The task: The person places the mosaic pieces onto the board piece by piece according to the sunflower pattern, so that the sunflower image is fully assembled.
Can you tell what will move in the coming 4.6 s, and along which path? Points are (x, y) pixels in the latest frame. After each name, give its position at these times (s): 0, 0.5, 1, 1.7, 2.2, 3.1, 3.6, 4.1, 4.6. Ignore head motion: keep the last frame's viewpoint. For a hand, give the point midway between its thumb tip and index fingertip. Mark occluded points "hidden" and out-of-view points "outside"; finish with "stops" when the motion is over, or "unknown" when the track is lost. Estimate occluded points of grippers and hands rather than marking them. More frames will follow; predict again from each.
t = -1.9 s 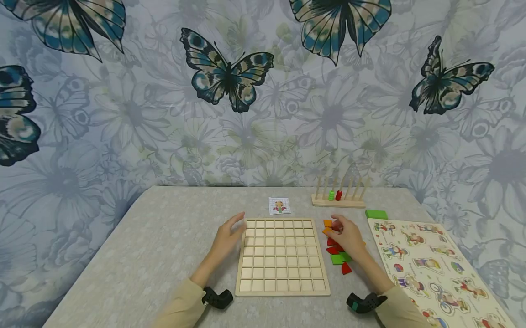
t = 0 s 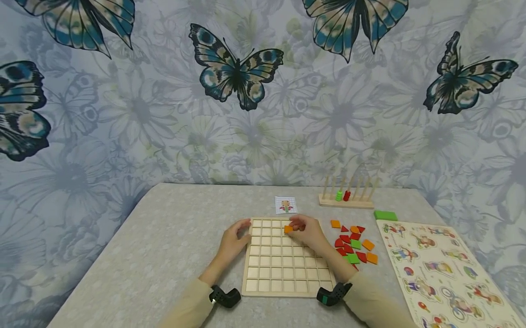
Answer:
orange square tile: (335, 224) (335, 224) (335, 224) (336, 224) (336, 224) (318, 224) (298, 239) stops
right hand: (282, 225) (281, 226) (281, 227) (312, 211) (328, 219) (308, 222) (288, 235) stops

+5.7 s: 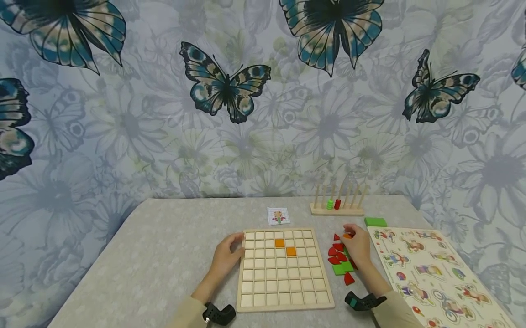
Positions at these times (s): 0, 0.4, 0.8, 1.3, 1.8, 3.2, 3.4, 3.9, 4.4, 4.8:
orange round tile: (348, 236) (344, 236) (340, 235) (321, 234) (283, 248) stops
red triangle tile: (336, 237) (336, 237) (336, 237) (336, 237) (336, 237) (336, 237) (335, 235) (333, 232) (332, 231) (314, 229)
right hand: (336, 231) (335, 231) (332, 232) (312, 232) (275, 246) (291, 232) (309, 229) (322, 229) (319, 228) (301, 229)

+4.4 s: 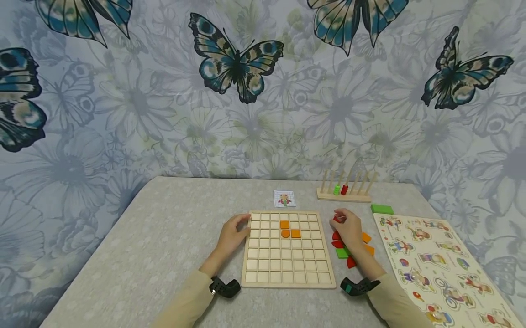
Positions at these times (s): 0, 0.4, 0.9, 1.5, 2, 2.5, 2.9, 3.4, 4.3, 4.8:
red triangle tile: (338, 219) (320, 216) (298, 219) (295, 224) stops
red triangle tile: (354, 223) (354, 223) (354, 223) (354, 223) (354, 223) (354, 223) (353, 221) (337, 217) (277, 220) (275, 223)
right hand: (325, 215) (307, 216) (285, 219) (286, 220) (305, 214) (342, 215) (346, 217) (328, 214) (269, 217) (267, 219)

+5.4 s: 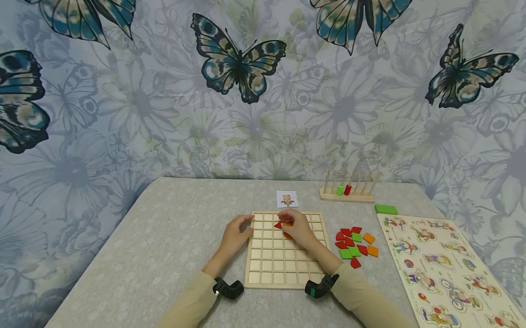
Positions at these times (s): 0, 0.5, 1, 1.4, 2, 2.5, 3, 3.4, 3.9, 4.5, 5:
orange square tile: (369, 239) (369, 239) (369, 239) (369, 239) (370, 237) (365, 234) (315, 226) (284, 229) (279, 233) stops
right hand: (274, 220) (272, 221) (292, 216) (327, 222) (361, 233) (354, 229) (305, 223) (276, 224) (270, 228) (274, 226) (314, 229)

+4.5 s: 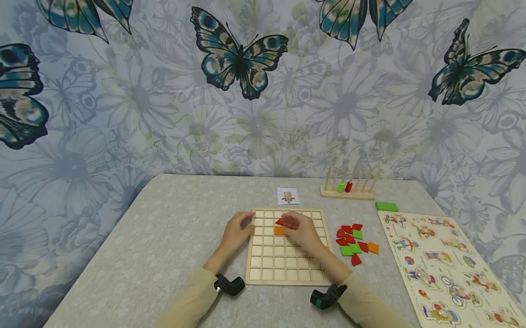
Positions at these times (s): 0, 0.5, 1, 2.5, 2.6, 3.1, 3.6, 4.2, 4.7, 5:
orange square tile: (373, 248) (373, 248) (375, 248) (310, 237) (303, 238) (290, 241) stops
right hand: (275, 223) (315, 226) (360, 242) (300, 234) (293, 235) (281, 239) (289, 235) (332, 240) stops

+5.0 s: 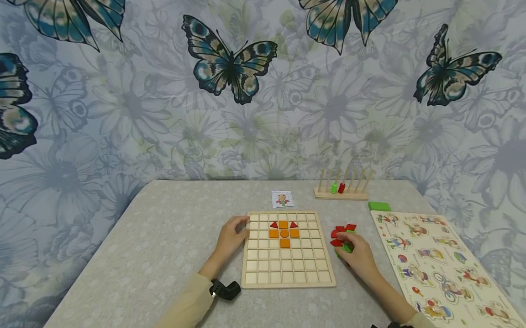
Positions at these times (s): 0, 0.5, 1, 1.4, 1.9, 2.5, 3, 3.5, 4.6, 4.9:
red triangle tile: (353, 227) (353, 227) (353, 227) (353, 227) (353, 227) (353, 227) (353, 226) (354, 226) (300, 238) (296, 241)
right hand: (329, 242) (344, 236) (352, 236) (349, 237) (337, 233) (346, 227) (345, 224) (345, 225) (291, 237) (286, 239)

